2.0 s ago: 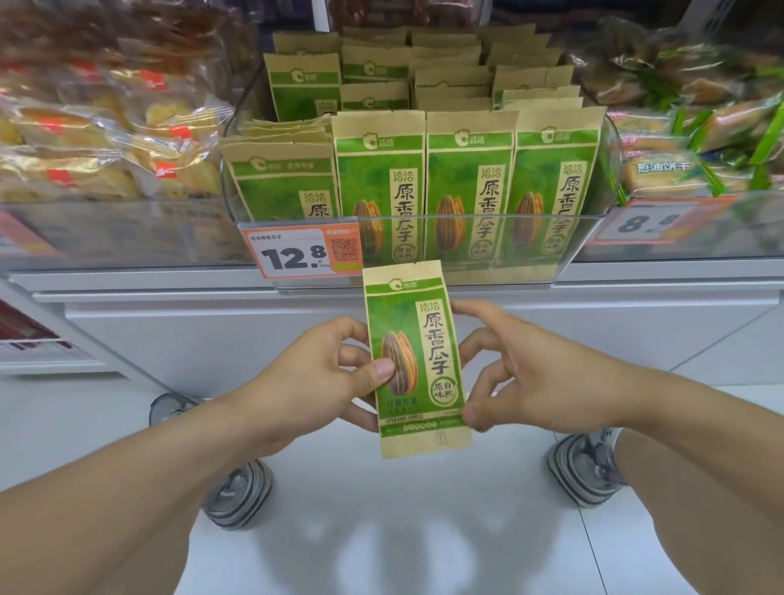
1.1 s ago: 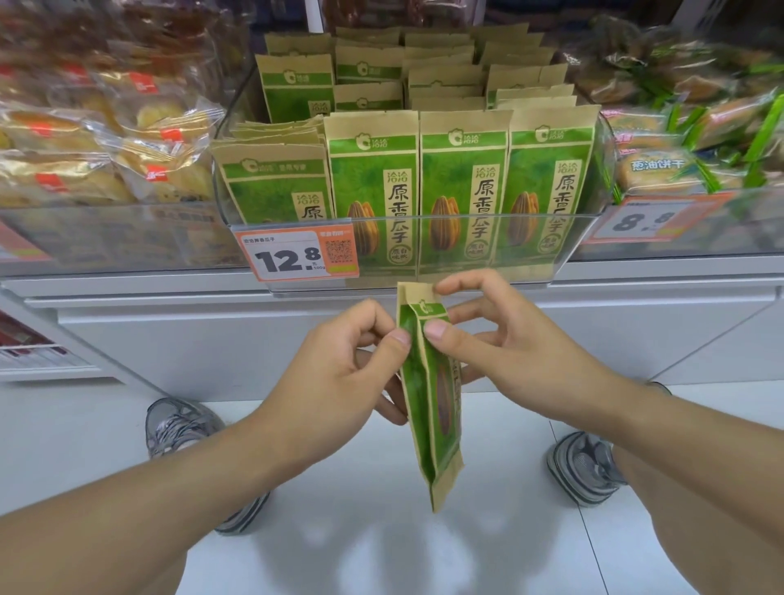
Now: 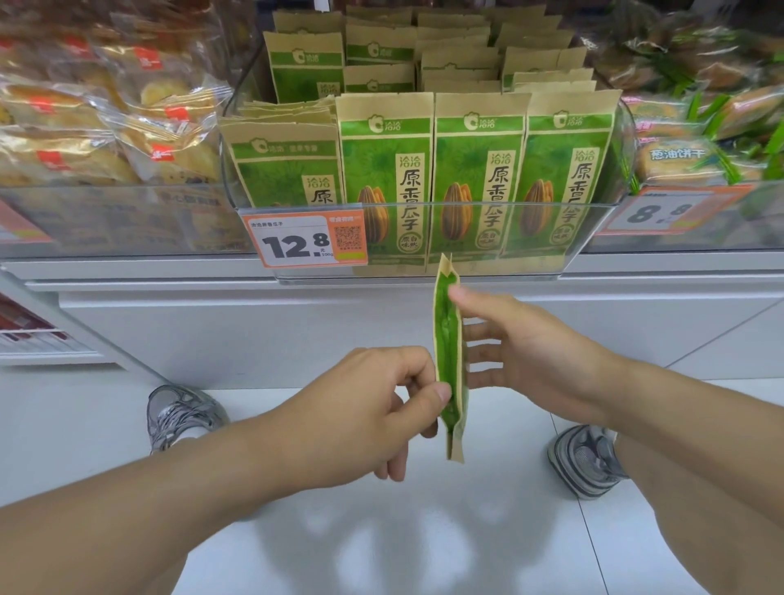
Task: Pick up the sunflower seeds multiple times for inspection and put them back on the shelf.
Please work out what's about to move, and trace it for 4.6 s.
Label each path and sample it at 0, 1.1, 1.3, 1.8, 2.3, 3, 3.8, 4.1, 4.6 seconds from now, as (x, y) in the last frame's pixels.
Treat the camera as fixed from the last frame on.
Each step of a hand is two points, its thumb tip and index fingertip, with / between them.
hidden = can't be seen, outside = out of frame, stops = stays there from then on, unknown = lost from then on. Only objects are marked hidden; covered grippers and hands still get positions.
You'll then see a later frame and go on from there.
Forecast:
green sunflower seed packet: (450, 356) (436, 351) (432, 338) (418, 387) (426, 405) (393, 361) (401, 366) (412, 359) (406, 340)
left hand: (443, 388)/(424, 414) (421, 377)/(397, 398) (403, 332)/(398, 345) (419, 316)/(408, 281) (426, 321)/(453, 352) (370, 275)/(401, 297) (431, 295)/(429, 349) (411, 322)/(429, 338) (391, 319)/(408, 318)
right hand: (441, 302)/(437, 329) (439, 358)/(445, 301) (456, 320)/(454, 324) (442, 333)/(451, 343) (438, 335)/(442, 357) (395, 426)/(423, 402) (412, 428)/(428, 384) (409, 404)/(424, 378) (435, 326)/(440, 316)

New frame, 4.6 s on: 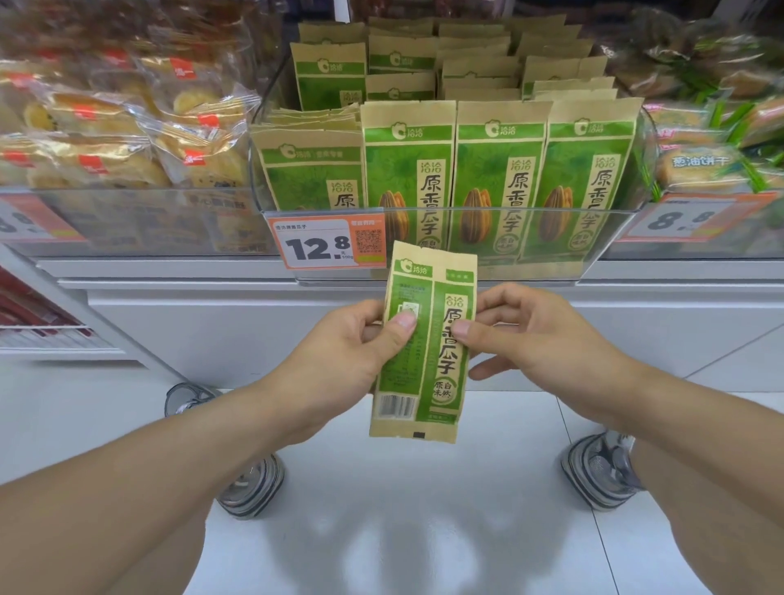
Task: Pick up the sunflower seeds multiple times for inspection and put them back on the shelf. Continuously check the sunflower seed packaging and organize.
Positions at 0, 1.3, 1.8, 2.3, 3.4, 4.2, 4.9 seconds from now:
green sunflower seed packet: (424, 342) (434, 328) (392, 338) (428, 326) outside (152, 53) (152, 53)
green sunflower seed packet: (331, 79) (331, 79) (331, 79) (331, 79) (331, 79) (335, 106) (346, 106)
left hand: (409, 321)/(426, 321) (408, 353)/(402, 334) (451, 345)/(427, 315) (418, 348)/(427, 315) (312, 167)/(264, 106) (306, 162)/(265, 105) (308, 157)/(263, 100)
right hand: (453, 329)/(458, 319) (472, 395)/(441, 309) (433, 422)/(411, 314) (473, 322)/(469, 285) (366, 11)/outside (338, 73)/(345, 80) (348, 77)/(352, 71)

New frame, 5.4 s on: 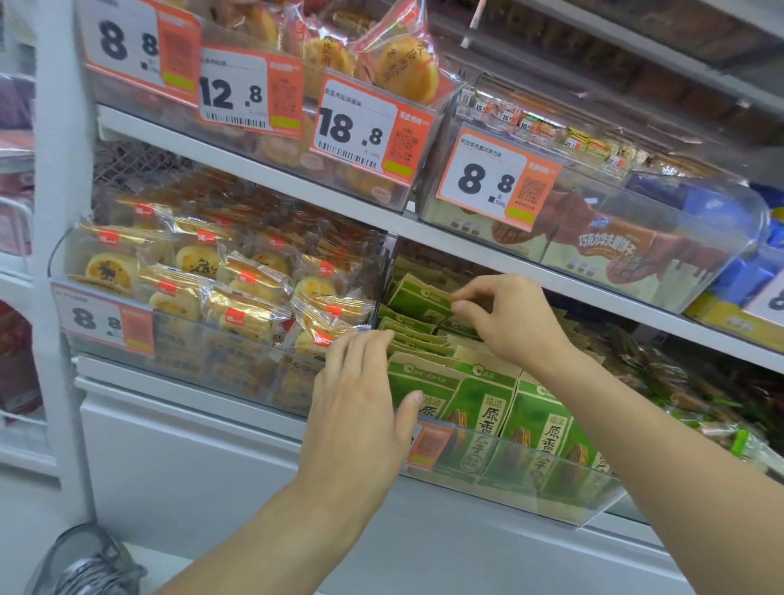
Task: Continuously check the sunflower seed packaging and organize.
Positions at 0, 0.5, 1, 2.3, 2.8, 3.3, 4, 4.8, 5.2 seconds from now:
green sunflower seed packet: (424, 303) (477, 304) (609, 413) (486, 562) (528, 459) (568, 489) outside outside outside
left hand: (421, 383)/(396, 321) (421, 389)/(394, 327) (527, 435)/(519, 363) outside/(478, 567) (541, 519)/(530, 478) (576, 453)/(572, 436) (632, 488)/(600, 507) (540, 544)/(533, 594) outside
right hand: (456, 298)/(450, 298) (541, 298)/(537, 290) (709, 375)/(680, 380) outside/(522, 574) outside/(610, 528) (602, 585)/(597, 507) (630, 526)/(588, 502) (569, 557)/(535, 590) (549, 531)/(518, 559)

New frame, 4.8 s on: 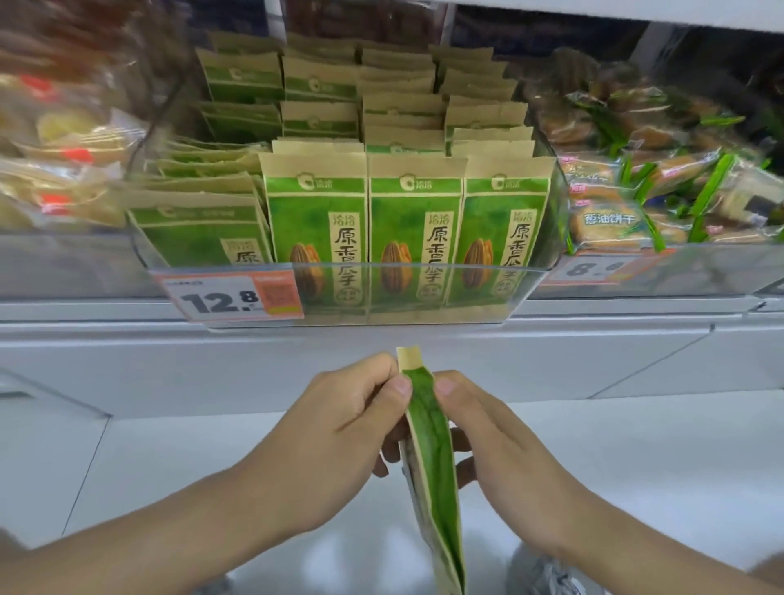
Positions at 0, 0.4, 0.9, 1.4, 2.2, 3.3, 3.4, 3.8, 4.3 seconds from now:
green sunflower seed packet: (432, 472) (424, 426) (426, 418) (410, 426) (407, 434) (397, 484) (392, 489) (386, 463) (361, 426)
left hand: (405, 370)/(401, 416) (437, 472)/(405, 482) (418, 477)/(415, 488) (404, 477)/(401, 491) (385, 471)/(367, 495) (390, 375)/(425, 454) (388, 369)/(421, 465) (373, 369)/(409, 424) (327, 346)/(371, 382)
right hand: (439, 375)/(401, 413) (428, 349)/(409, 379) (421, 467)/(426, 359) (430, 504)/(391, 365) (425, 405)/(433, 389) (406, 415)/(405, 436) (404, 416)/(404, 436) (383, 465)/(394, 434) (377, 495)/(367, 424)

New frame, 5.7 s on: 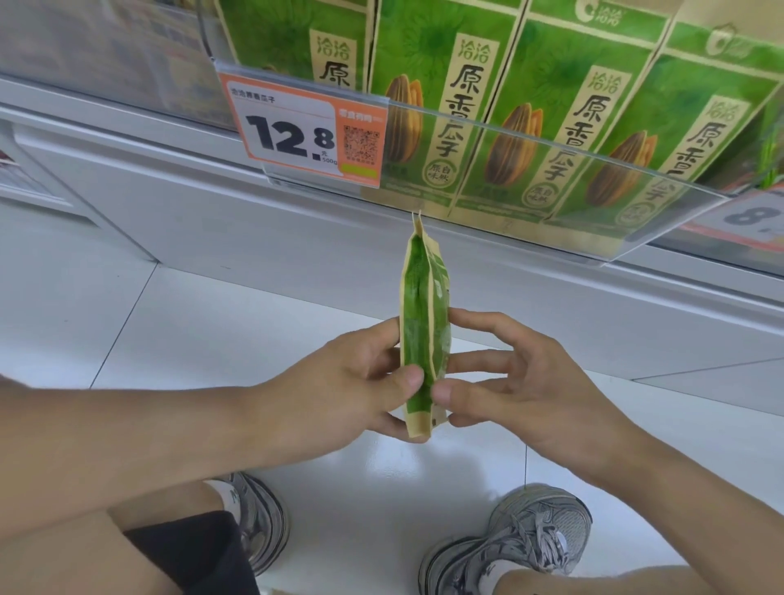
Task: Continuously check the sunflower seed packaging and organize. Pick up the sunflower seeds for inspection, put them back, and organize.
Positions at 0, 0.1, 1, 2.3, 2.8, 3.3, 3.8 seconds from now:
green sunflower seed packet: (423, 326) (428, 327) (465, 344) (409, 362) (435, 328) (691, 2) outside
left hand: (425, 369)/(453, 342) (438, 354)/(460, 336) (436, 333)/(440, 326) (483, 357)/(438, 335) (440, 325)/(454, 295) outside outside
right hand: (438, 402)/(439, 315) (435, 405)/(448, 313) (503, 312)/(476, 317) (428, 443)/(437, 375) (463, 354)/(482, 316) (636, 123)/(704, 108) outside

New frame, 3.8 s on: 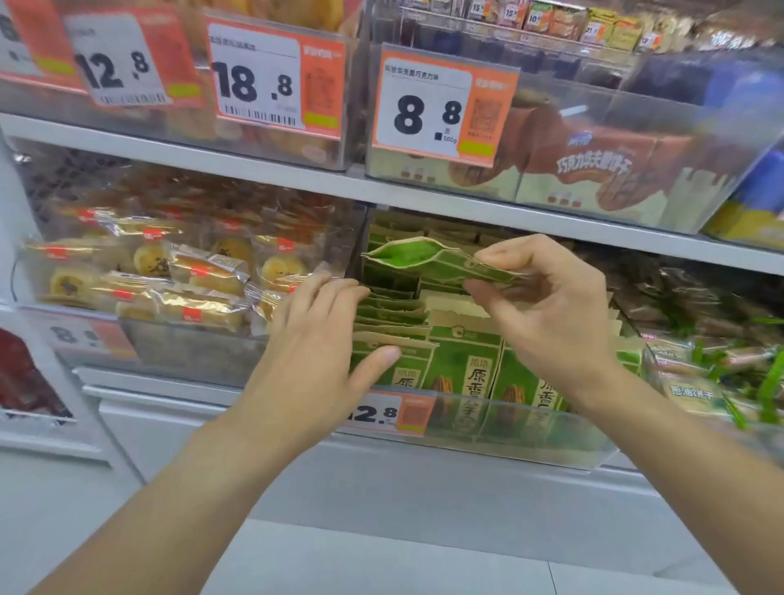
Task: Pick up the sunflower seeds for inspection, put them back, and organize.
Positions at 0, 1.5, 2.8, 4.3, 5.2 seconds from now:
green sunflower seed packet: (394, 231) (394, 241) (522, 540) outside outside
left hand: (400, 340)/(372, 281) (396, 339)/(373, 281) (516, 508)/(523, 503) (539, 533)/(517, 574) outside
right hand: (471, 284)/(485, 265) (410, 251)/(404, 254) (549, 450)/(535, 484) (541, 531)/(506, 506) (547, 509)/(517, 540)

